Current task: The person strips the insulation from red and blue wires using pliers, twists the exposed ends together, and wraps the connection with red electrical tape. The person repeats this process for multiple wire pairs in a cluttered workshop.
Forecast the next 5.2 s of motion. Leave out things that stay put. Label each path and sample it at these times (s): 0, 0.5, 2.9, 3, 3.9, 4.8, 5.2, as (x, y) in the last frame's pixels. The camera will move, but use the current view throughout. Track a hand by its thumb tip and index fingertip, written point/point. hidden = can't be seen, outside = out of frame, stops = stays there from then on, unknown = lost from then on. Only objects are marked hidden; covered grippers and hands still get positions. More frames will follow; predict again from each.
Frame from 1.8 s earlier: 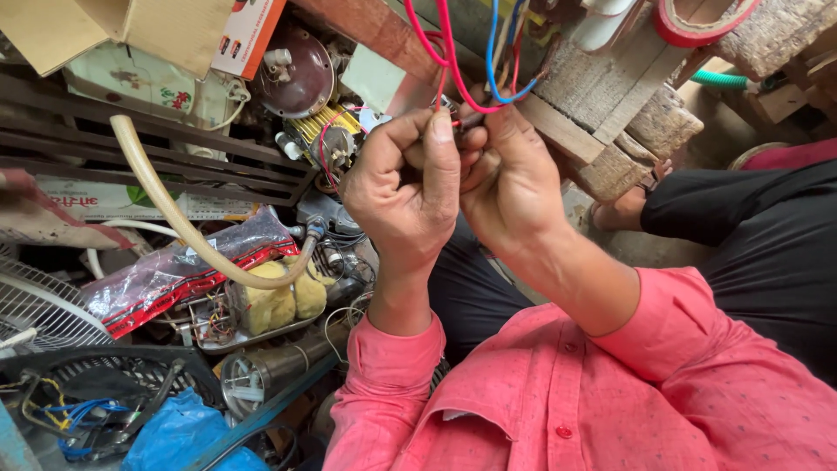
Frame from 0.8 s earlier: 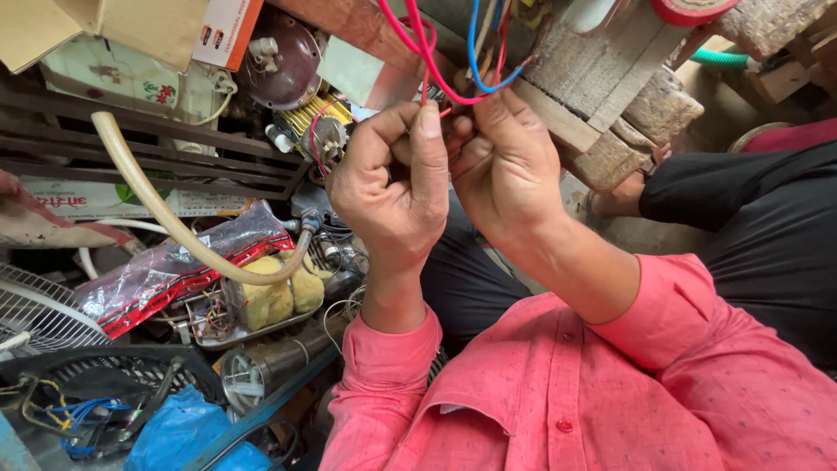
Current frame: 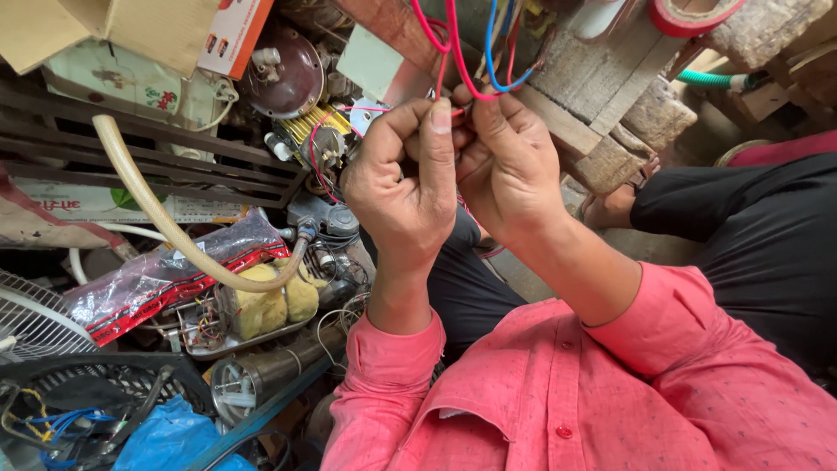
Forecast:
red and blue wire pair: (490, 84) (492, 85) hidden hidden (507, 64) (507, 64) (528, 54)
thin red wire: (442, 76) (435, 78) hidden hidden (461, 74) stops
short copper wire piece: hidden hidden hidden hidden (682, 87) (586, 77) (667, 63)
right hand: (491, 105)/(469, 97) (499, 109)/(472, 103) outside outside (698, 93)/(711, 74) (591, 83)/(593, 73) (667, 79)/(698, 53)

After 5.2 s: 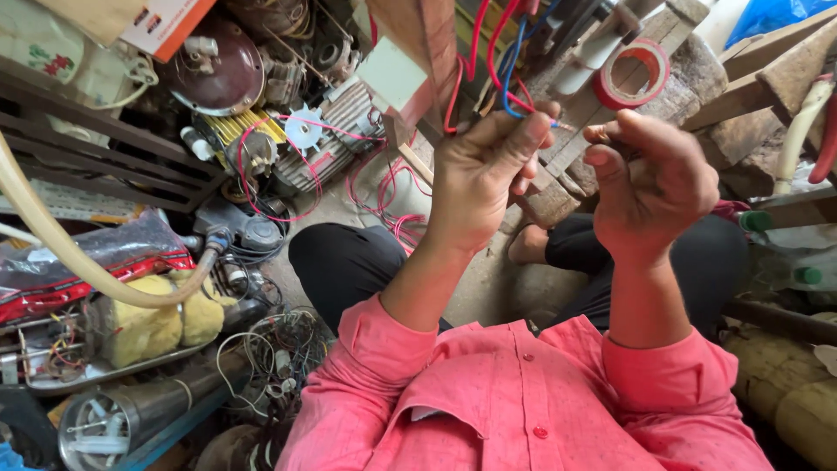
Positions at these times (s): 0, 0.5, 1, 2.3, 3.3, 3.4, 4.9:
short copper wire piece: (595, 132) (580, 129) (564, 126) hidden hidden hidden (532, 131)
left hand: (536, 126)/(549, 119) (531, 128)/(550, 120) (536, 131)/(549, 117) (460, 114)/(510, 83) (484, 131)/(511, 95) (490, 131)/(513, 100) (492, 131)/(516, 98)
right hand: (594, 145)/(618, 129) (582, 141)/(604, 125) (564, 135)/(586, 122) (528, 142)/(548, 120) (527, 135)/(549, 118) (529, 137)/(550, 126) (520, 141)/(553, 122)

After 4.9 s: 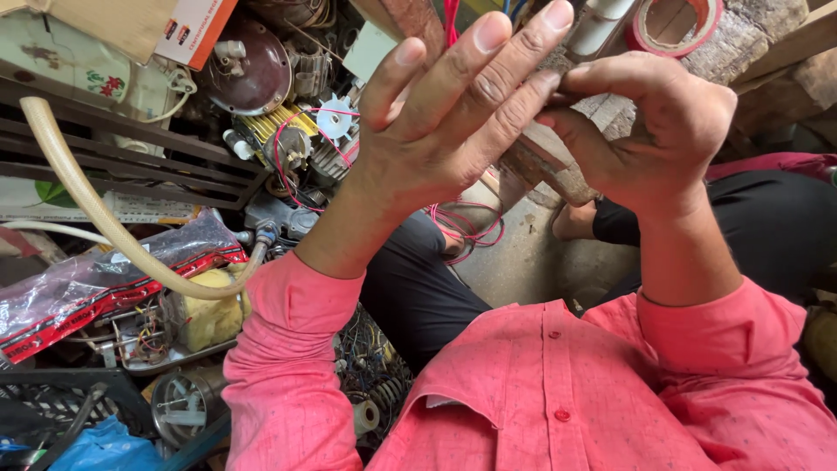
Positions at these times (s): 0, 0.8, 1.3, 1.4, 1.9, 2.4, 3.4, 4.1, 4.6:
red and blue wire pair: hidden hidden (505, 67) (507, 67) (517, 64) (510, 89) (509, 43) (526, 8) (515, 91)
short copper wire piece: (556, 94) (539, 101) (544, 97) (543, 97) (561, 93) (568, 94) hidden hidden hidden
left hand: (508, 100)/(534, 59) (464, 102)/(497, 77) (475, 92)/(501, 80) (482, 90)/(501, 81) (485, 90)/(507, 78) (497, 104)/(522, 83) (501, 102)/(530, 87) (507, 100)/(530, 82) (523, 112)/(552, 81)
right hand: (545, 107)/(580, 81) (569, 101)/(577, 107) (600, 120)/(604, 110) (601, 104)/(611, 88) (596, 101)/(613, 78) (601, 94)/(596, 79) (588, 94)/(572, 112) (555, 94)/(573, 84) (581, 104)/(558, 114)

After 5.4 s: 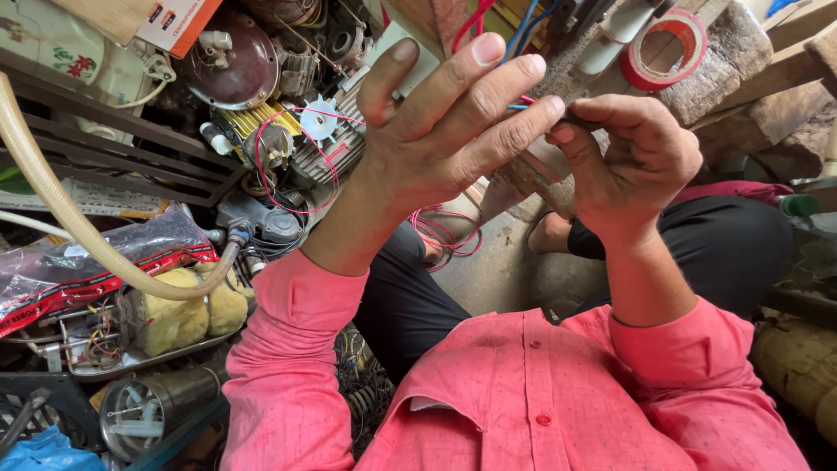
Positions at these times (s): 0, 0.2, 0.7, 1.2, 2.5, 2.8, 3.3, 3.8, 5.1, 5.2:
red and blue wire pair: (519, 102) (522, 102) (521, 44) (490, 59) (523, 42) (510, 95) (506, 72) (513, 76) (505, 78) (505, 77)
left hand: (521, 119)/(546, 97) (522, 118)/(547, 96) (516, 110)/(548, 85) (501, 114)/(525, 103) (520, 104)/(531, 83) (546, 189)/(517, 152) (524, 97)/(533, 103) (531, 99)/(542, 99) (524, 98)/(539, 115) (519, 100)/(532, 114)
right hand: (563, 125)/(587, 113) (579, 117)/(573, 114) (557, 130)/(574, 105) (540, 116)/(558, 105) (570, 107)/(561, 114) (564, 121)/(567, 105) (554, 130)/(567, 99) (558, 115)/(577, 106) (551, 112)/(566, 106) (552, 105)/(557, 104)

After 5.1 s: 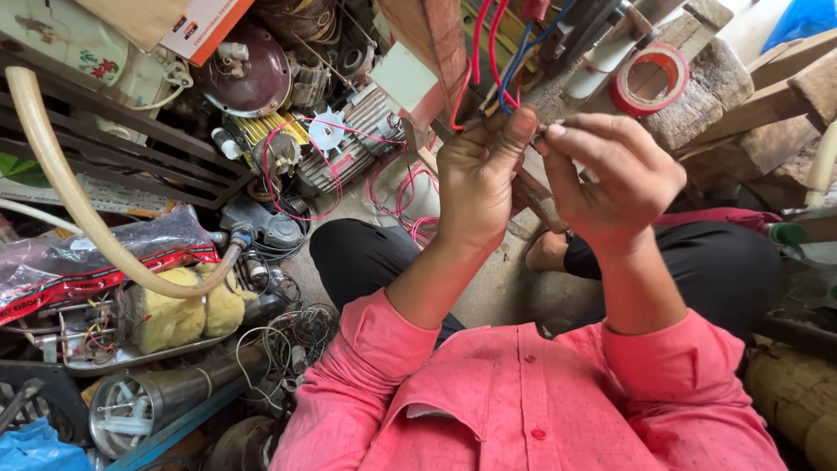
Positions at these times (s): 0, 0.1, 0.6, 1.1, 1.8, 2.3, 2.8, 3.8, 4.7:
left hand: (522, 119)/(536, 135) (517, 120)/(529, 134) (505, 122)/(512, 131) (510, 126)/(522, 134) (513, 121)/(522, 119) (501, 148)/(476, 114) (478, 152)/(453, 127) (454, 100)/(454, 63) (446, 76)/(478, 42)
right hand: (547, 133)/(560, 128) (548, 126)/(552, 125) (537, 152)/(543, 128) (532, 147)/(540, 128) (549, 130)/(544, 123) (532, 137)/(539, 108) (531, 94)/(516, 79) (479, 100)/(474, 51) (481, 98)/(483, 39)

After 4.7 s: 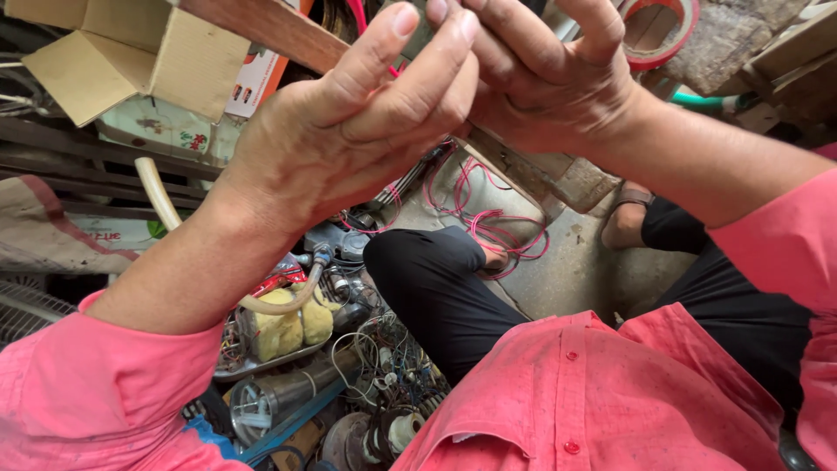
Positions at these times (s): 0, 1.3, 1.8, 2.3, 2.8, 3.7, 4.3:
red electrical tape roll: (654, 29) (520, 264) (516, 269) (512, 274) (511, 306) (510, 297) (518, 290)
left hand: (408, 97)/(426, 60) (508, 287)/(493, 255) (513, 308)/(480, 254) (521, 311)/(490, 244) (482, 297)/(509, 303) (504, 286)/(512, 300) (512, 278)/(515, 293)
right hand: (471, 98)/(456, 43) (534, 288)/(521, 279) (532, 299)/(520, 285) (534, 302)/(553, 273) (523, 336)/(535, 303) (532, 324)/(547, 298) (532, 309)/(543, 301)

